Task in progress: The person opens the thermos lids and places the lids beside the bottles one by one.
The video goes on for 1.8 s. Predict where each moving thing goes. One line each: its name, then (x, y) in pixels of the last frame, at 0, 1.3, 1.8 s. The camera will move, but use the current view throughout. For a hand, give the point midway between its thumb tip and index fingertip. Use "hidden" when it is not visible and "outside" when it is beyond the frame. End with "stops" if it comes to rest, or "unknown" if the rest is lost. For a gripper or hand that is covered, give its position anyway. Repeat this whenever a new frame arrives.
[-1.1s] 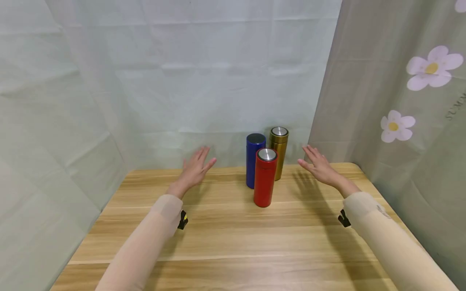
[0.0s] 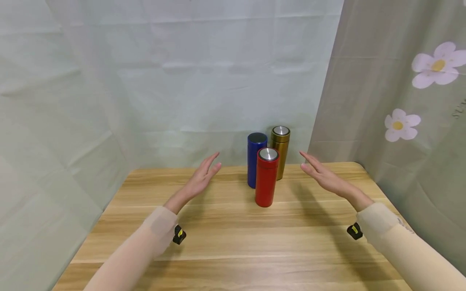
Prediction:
left hand: (212, 158) (222, 162) (224, 161)
right hand: (294, 160) (279, 171) (274, 172)

